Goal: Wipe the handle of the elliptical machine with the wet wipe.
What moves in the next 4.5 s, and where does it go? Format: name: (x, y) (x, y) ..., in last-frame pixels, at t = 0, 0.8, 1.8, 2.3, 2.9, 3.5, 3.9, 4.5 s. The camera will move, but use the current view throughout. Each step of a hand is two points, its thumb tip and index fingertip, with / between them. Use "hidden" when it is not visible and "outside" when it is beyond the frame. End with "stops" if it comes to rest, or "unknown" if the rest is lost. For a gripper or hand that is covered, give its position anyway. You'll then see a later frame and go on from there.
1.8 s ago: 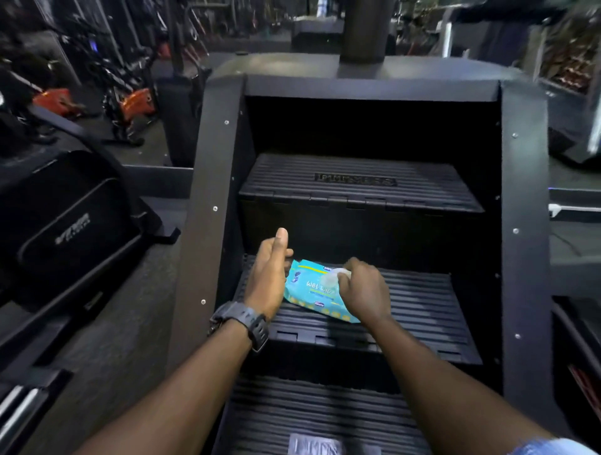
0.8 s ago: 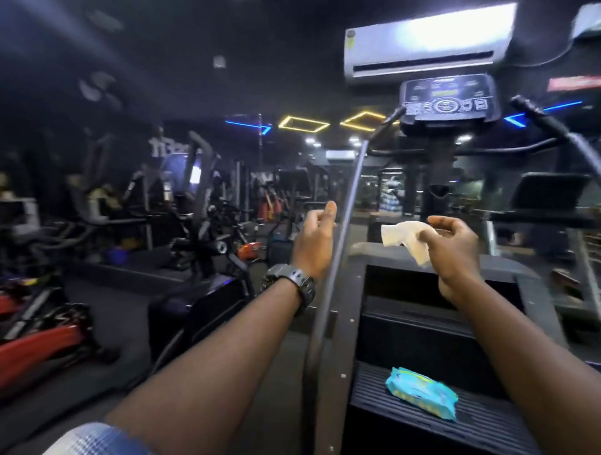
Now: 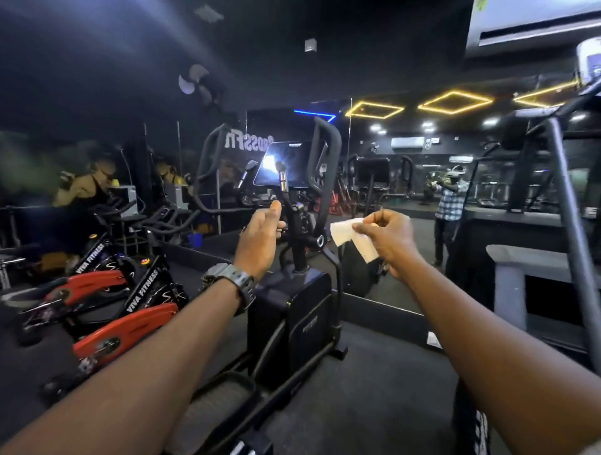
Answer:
white wet wipe: (354, 236) (324, 202) (316, 200) (323, 195) (324, 166) (323, 177) (324, 165) (326, 167)
left hand: (278, 198)/(288, 214) (319, 199)/(317, 201) (319, 190)/(316, 191) (320, 185)/(316, 181) (309, 187)/(312, 177) (309, 188)/(312, 181) (311, 188)/(313, 182) (316, 171)/(317, 158)
right hand: (351, 228)/(362, 228) (329, 192)/(328, 204) (325, 181)/(332, 181) (333, 181)/(329, 179) (322, 177)/(324, 168) (321, 190)/(322, 183) (321, 180)/(325, 178) (319, 180)/(326, 165)

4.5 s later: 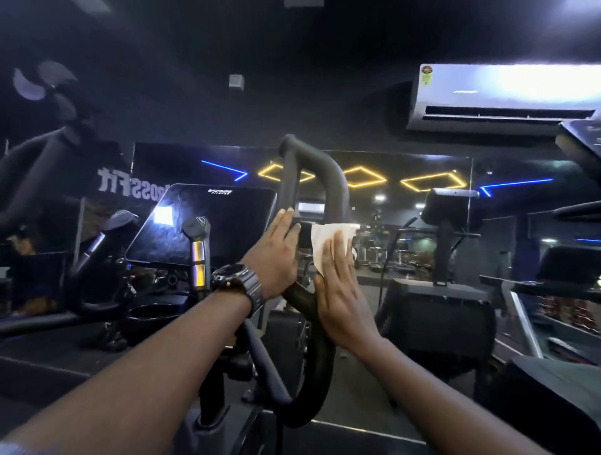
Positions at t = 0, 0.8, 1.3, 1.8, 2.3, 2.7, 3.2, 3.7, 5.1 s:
white wet wipe: (333, 244) (318, 147) (282, 154) (276, 143) (274, 172) (271, 181) (269, 196) (267, 213) (296, 287)
left hand: (294, 249)/(296, 217) (294, 201)/(290, 170) (290, 194)/(294, 176) (289, 197)/(287, 185) (278, 210)/(279, 209) (276, 233)/(275, 225) (264, 224)/(261, 222) (253, 212)/(261, 201) (293, 253)/(295, 247)
right hand: (316, 275)/(329, 238) (325, 155)/(321, 161) (281, 122)/(289, 150) (272, 153)/(274, 156) (273, 191)/(277, 189) (273, 196)/(274, 193) (277, 232)/(260, 219) (268, 244)/(260, 221) (286, 341)/(286, 293)

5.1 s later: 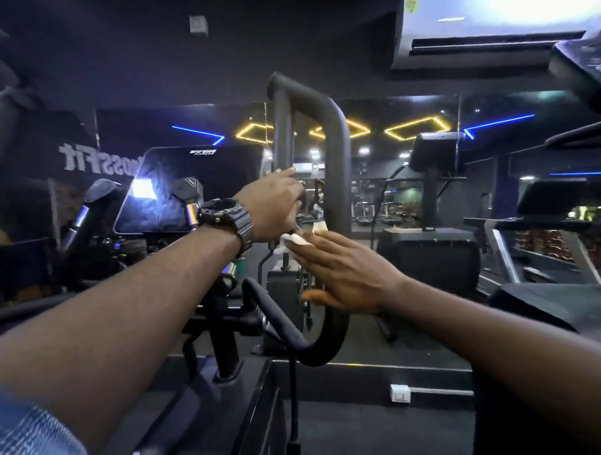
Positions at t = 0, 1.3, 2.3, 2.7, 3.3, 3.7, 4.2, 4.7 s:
white wet wipe: (305, 236) (344, 105) (294, 130) (291, 125) (287, 117) (296, 150) (301, 242) (319, 242)
left hand: (298, 203)/(298, 197) (348, 134)/(327, 117) (338, 112)/(328, 99) (336, 115)/(323, 103) (340, 165)/(342, 131) (342, 181)/(344, 138) (342, 214)/(354, 163) (340, 210)/(338, 189)
right hand: (303, 289)/(296, 243) (357, 112)/(332, 108) (332, 109)/(279, 91) (312, 149)/(283, 137) (281, 144)/(282, 109) (297, 159)/(292, 153) (301, 239)/(299, 232) (316, 239)/(317, 236)

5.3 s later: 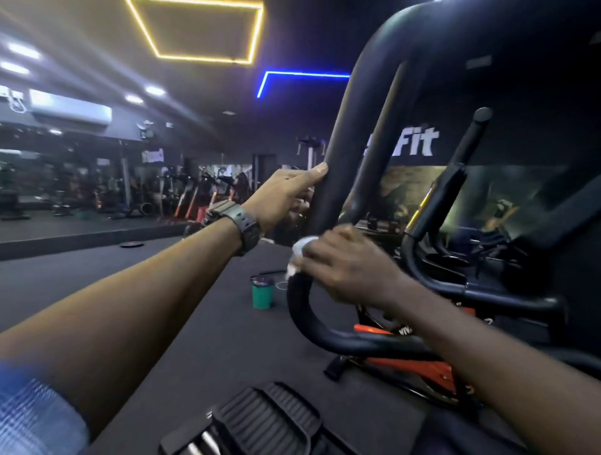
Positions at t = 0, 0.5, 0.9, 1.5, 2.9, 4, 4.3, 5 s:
white wet wipe: (300, 253) (301, 202) (297, 221) (292, 246) (294, 301) (349, 327) (369, 330) (481, 337)
left hand: (325, 165)/(325, 192) (324, 161)/(329, 189) (339, 177)/(334, 188) (326, 177)/(337, 201) (290, 271)/(310, 257) (315, 344)/(312, 297) (306, 369)/(327, 331) (394, 384)/(395, 350)
right hand: (310, 254)/(298, 252) (314, 195)/(312, 191) (302, 207)/(311, 206) (291, 245)/(307, 248) (270, 292)/(309, 293) (322, 389)/(348, 331) (340, 375)/(352, 326) (467, 388)/(472, 334)

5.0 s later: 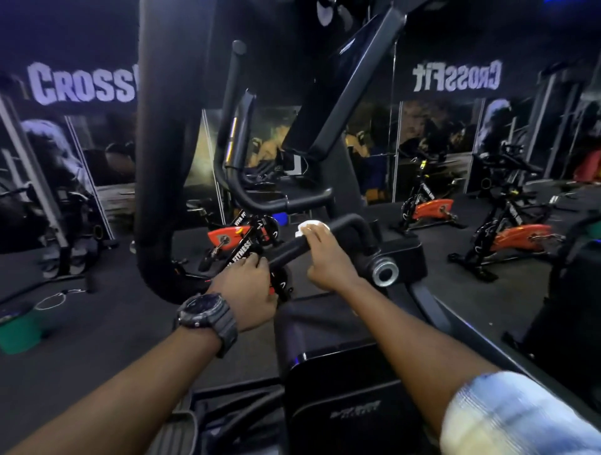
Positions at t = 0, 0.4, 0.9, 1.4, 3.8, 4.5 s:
white wet wipe: (311, 228) (328, 218) (330, 219) (331, 220) (125, 152) (134, 119)
left hand: (279, 291)/(266, 267) (302, 264)/(295, 247) (293, 256)/(300, 232) (288, 254)/(302, 238) (128, 188)/(141, 212) (164, 157)/(168, 144)
right hand: (314, 265)/(305, 229) (332, 253)/(321, 221) (334, 253)/(327, 221) (317, 229)/(329, 218) (120, 218)/(140, 156) (114, 173)/(153, 124)

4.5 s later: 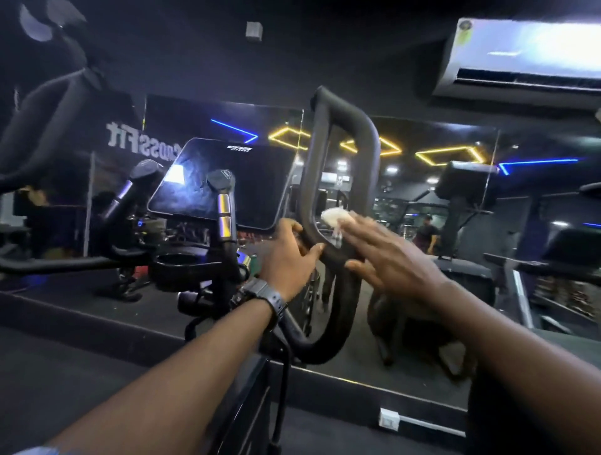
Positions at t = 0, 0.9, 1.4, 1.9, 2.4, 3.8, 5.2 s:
white wet wipe: (335, 220) (306, 321) (216, 203) (211, 170) (215, 164) (232, 210) (231, 270)
left hand: (320, 243)/(299, 232) (282, 284)/(290, 258) (211, 243)/(223, 230) (217, 218)/(221, 208) (210, 214)/(220, 209) (206, 204)/(212, 185) (208, 239)/(221, 216)
right hand: (346, 259)/(342, 224) (280, 335)/(272, 305) (217, 235)/(217, 211) (210, 195)/(217, 175) (209, 180)/(217, 168) (245, 168)/(210, 194) (239, 241)/(220, 245)

